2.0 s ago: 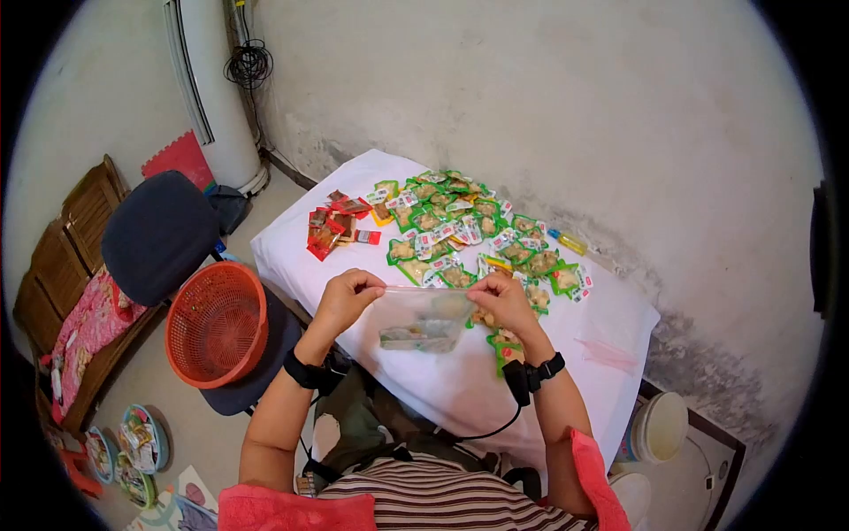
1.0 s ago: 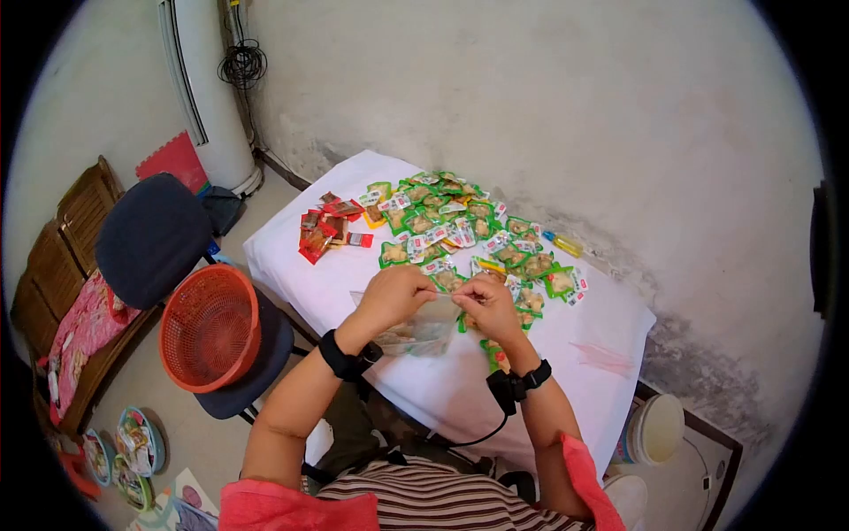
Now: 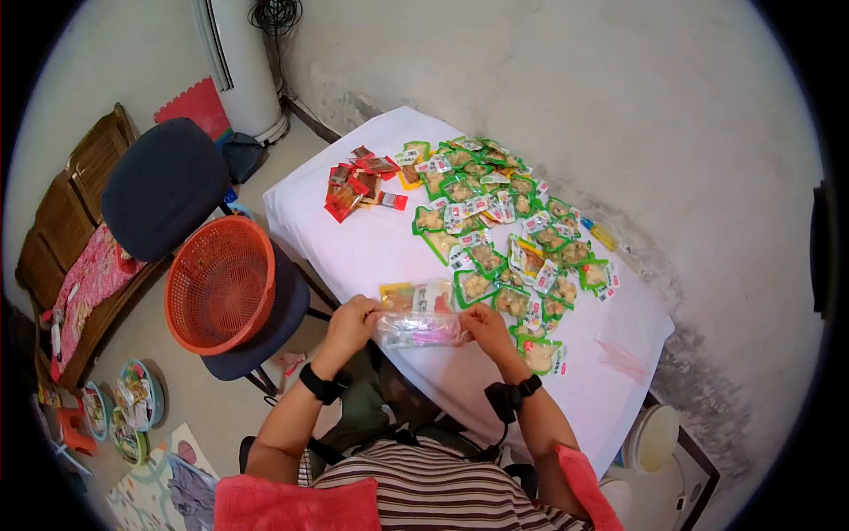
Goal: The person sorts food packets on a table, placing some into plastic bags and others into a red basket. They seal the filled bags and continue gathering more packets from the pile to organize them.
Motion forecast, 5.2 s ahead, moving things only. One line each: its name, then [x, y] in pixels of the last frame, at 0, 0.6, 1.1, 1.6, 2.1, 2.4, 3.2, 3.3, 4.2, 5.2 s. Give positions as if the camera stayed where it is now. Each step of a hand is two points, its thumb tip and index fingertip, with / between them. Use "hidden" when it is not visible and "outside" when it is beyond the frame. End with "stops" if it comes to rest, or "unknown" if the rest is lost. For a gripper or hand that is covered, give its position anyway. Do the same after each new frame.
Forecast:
clear zip bag of snack packets: [418, 315] [425, 302] [212, 255] [235, 289] stops
clear zip bag: hidden hidden hidden hidden [641, 330] [649, 333] [651, 294] [617, 281] [475, 313] [457, 318]
green packet of pale strips: [540, 354] [540, 354] [540, 354] [540, 354] [540, 354] [540, 354] [540, 354] [540, 354] [535, 353] [471, 360]
left hand: [378, 314]/[378, 306] [412, 319]/[421, 299] [198, 260]/[205, 256] [222, 301]/[224, 305] [198, 255]/[196, 247] [312, 274]/[318, 267] [447, 333]/[452, 326] [469, 344]/[473, 316] [431, 342]/[431, 339] [432, 362]/[436, 355]
right hand: [459, 317]/[461, 321] [472, 301]/[473, 291] [466, 306]/[463, 304] [472, 310]/[468, 309] [550, 336]/[551, 334] [624, 341]/[628, 338] [631, 316]/[635, 313] [588, 320]/[589, 311] [528, 332]/[542, 313] [486, 355]/[490, 335]

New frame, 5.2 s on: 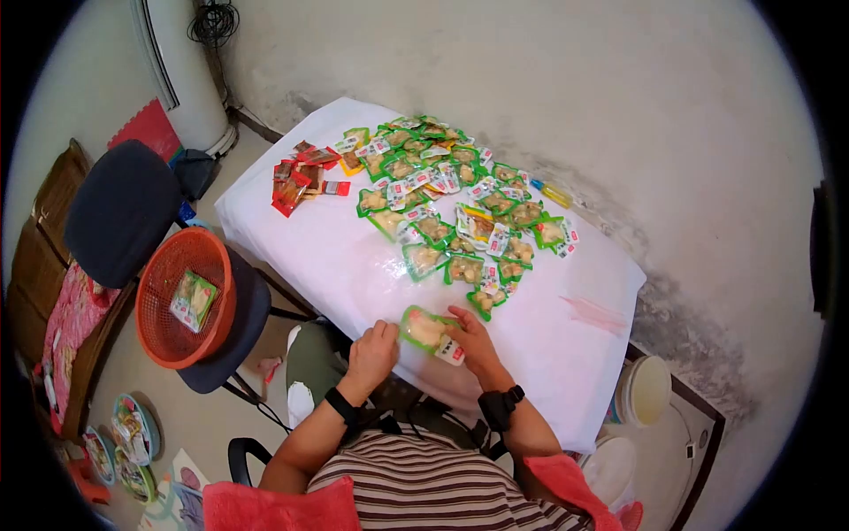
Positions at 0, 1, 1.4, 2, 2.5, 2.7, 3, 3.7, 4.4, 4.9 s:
clear zip bag: [405, 289] [370, 277] [362, 269] [365, 251] [376, 261] [387, 283] [390, 288] [388, 260] [365, 253] [367, 244]
green packet of pale strips: [432, 333] [367, 296] [350, 272] [341, 255] [341, 255] [341, 255] [341, 255] [341, 255] [341, 255] hidden
yellow snack packet: [482, 230] [482, 230] [482, 230] [482, 230] [477, 223] [473, 230] [478, 252] [478, 326] [419, 309] [350, 259]
left hand: [391, 340]/[393, 331] [381, 338]/[383, 330] [369, 331]/[371, 325] [368, 316]/[368, 309] [371, 320]/[371, 315] [378, 319]/[377, 305] [384, 307]/[381, 293] [386, 302]/[386, 298] [385, 300]/[383, 296] [377, 300]/[379, 293]
right hand: [446, 325]/[447, 306] [405, 330]/[396, 319] [402, 296]/[378, 288] [404, 272]/[383, 276] [458, 232]/[473, 211] [466, 249]/[469, 238] [471, 273]/[478, 258] [508, 315]/[501, 311] [434, 309]/[433, 300] [369, 267]/[362, 265]

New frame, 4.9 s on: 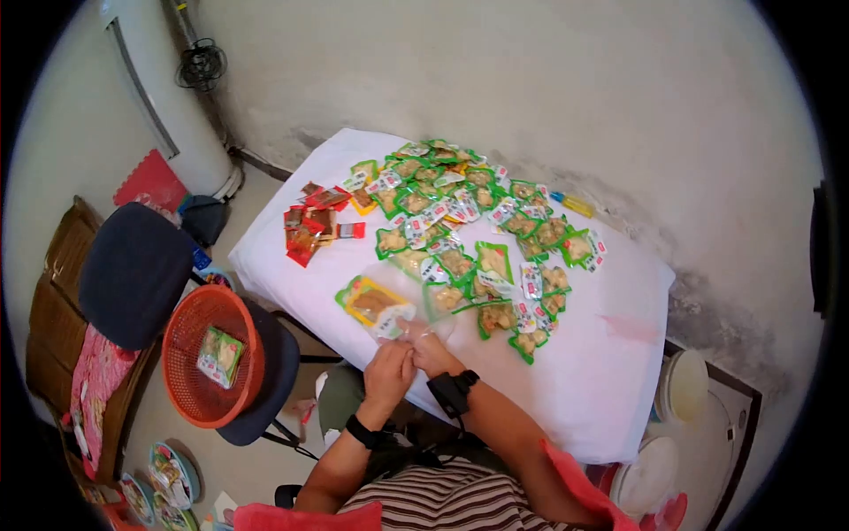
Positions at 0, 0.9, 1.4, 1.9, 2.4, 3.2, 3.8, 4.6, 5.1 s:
green packet of round snacks: [503, 319] [499, 320] [496, 320] [474, 368] [407, 305] [396, 283] stops
left hand: [410, 351]/[411, 344] [398, 358]/[393, 344] [415, 342]/[424, 321] [416, 340]/[418, 329] [415, 343]/[418, 330] [417, 336]/[419, 323] [413, 328]/[413, 317] [406, 340]/[399, 312] [402, 321]/[404, 304]
right hand: [396, 313]/[389, 311] [496, 335]/[502, 314] [508, 333]/[512, 312] [499, 360]/[494, 357] [422, 320]/[421, 317] [417, 314]/[406, 305] [400, 326]/[390, 319] [459, 351]/[459, 342] [540, 358]/[548, 331]

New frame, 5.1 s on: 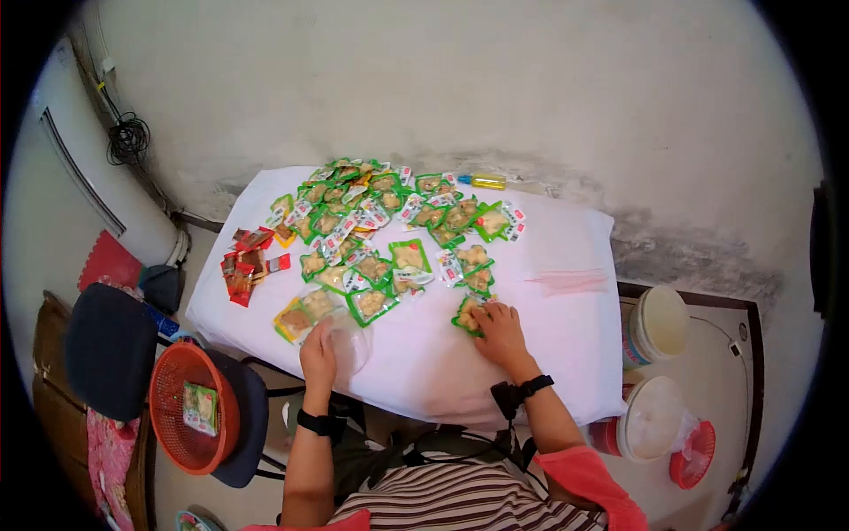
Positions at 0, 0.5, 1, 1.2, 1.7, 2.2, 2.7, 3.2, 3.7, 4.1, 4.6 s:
clear zip bag: [322, 328] [319, 327] [311, 326] [308, 324] [309, 324] [306, 319] [306, 318] [318, 322] [322, 325] [319, 321] [317, 318]
green packet of round snacks: [472, 313] [452, 318] [363, 359] [349, 351] [316, 334] [298, 329] stops
left hand: [330, 332]/[328, 317] [333, 364]/[326, 348] [330, 359]/[328, 349] [329, 362]/[327, 351] [333, 361]/[329, 351] [330, 359]/[328, 347] [326, 365]/[324, 352] [322, 339]/[314, 316] [348, 355]/[328, 326] [347, 357]/[341, 336] [349, 347]/[346, 330]
right hand: [477, 336]/[476, 309] [471, 327]/[464, 312] [370, 340]/[365, 342] [362, 344]/[354, 343] [338, 345]/[340, 334] [322, 337]/[319, 327] [320, 336]/[317, 326] [342, 356]/[329, 340] [419, 322]/[420, 312] [408, 279]/[409, 257] [417, 266]/[413, 258]

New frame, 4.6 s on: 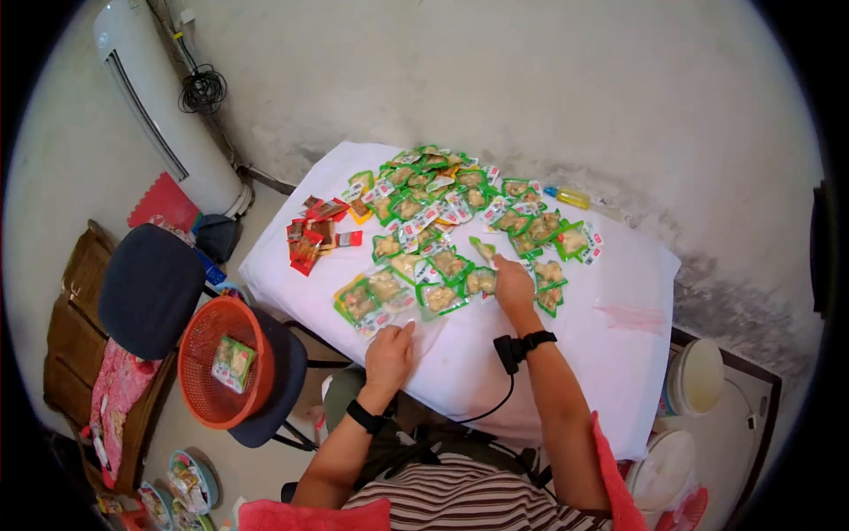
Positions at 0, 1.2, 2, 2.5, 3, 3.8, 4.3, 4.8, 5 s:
clear zip bag: [385, 304] [382, 308] [375, 300] [372, 298] [380, 308] [477, 348] [526, 356] [537, 353] [540, 350]
green packet of pale strips: [487, 252] [412, 326] [391, 296] [384, 288] [386, 292] hidden hidden hidden hidden
left hand: [411, 339]/[412, 322] [411, 335]/[413, 322] [412, 334]/[412, 320] [406, 338]/[407, 323] [392, 365]/[392, 347] [411, 298]/[413, 293] [516, 350]/[523, 341] [536, 333]/[533, 322] [542, 329]/[538, 323]
right hand: [494, 271]/[491, 262] [428, 337]/[425, 322] [405, 315]/[402, 308] [399, 305]/[393, 303] [433, 327]/[423, 316] [534, 299]/[530, 297] [563, 330]/[561, 325] stops

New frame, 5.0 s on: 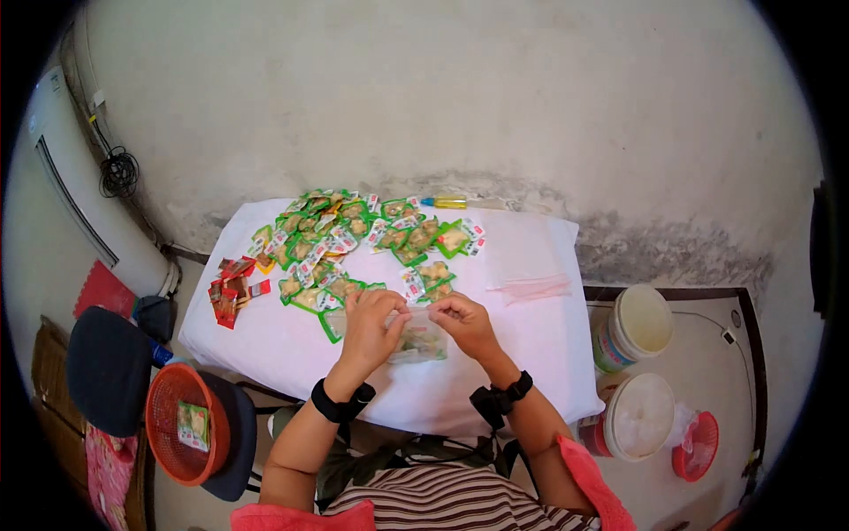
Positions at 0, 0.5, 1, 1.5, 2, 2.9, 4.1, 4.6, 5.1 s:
clear zip bag: [415, 335] [410, 337] [409, 336] [400, 332] [416, 342] [429, 358] [190, 425] [206, 428] [201, 426]
left hand: [407, 315]/[402, 310] [411, 314]/[409, 305] [413, 312]/[408, 312] [352, 308]/[349, 305] [368, 347]/[366, 345] [426, 383]/[433, 356] [181, 436]/[182, 429] [190, 424]/[173, 419] [184, 388]/[176, 377]
right hand: [432, 314]/[430, 309] [429, 312]/[428, 307] [427, 312]/[426, 306] [440, 299]/[441, 299] [469, 344]/[471, 345] [463, 360]/[464, 359] [409, 343]/[408, 346] [415, 344]/[414, 346] [429, 343]/[427, 342]

